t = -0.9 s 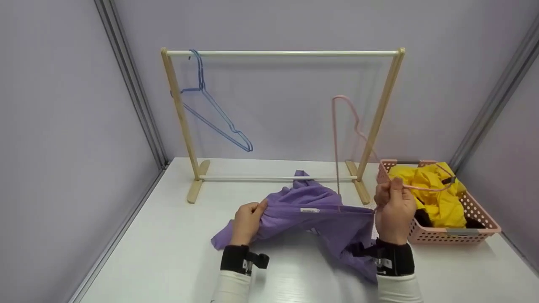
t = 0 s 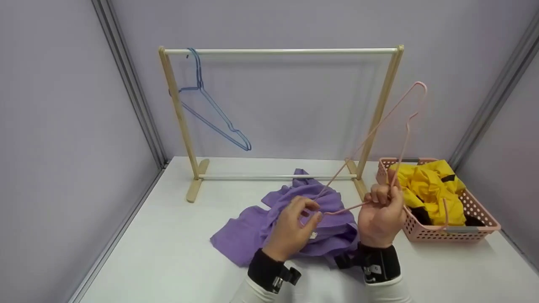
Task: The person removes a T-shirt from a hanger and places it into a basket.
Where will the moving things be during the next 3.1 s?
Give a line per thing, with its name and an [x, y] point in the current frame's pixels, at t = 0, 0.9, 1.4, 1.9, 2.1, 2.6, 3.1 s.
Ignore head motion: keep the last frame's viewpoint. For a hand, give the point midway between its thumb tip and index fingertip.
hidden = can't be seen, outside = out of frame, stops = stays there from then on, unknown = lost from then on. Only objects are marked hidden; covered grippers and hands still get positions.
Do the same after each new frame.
pink wire hanger: [381, 165] [354, 163] [311, 145] [278, 126] [277, 115] [254, 94] hidden
left hand: [319, 209] [313, 217] [295, 203] [285, 177] [288, 160] [276, 125] unknown
right hand: [393, 177] [370, 170] [359, 170] [315, 205] [311, 216] [308, 221] unknown

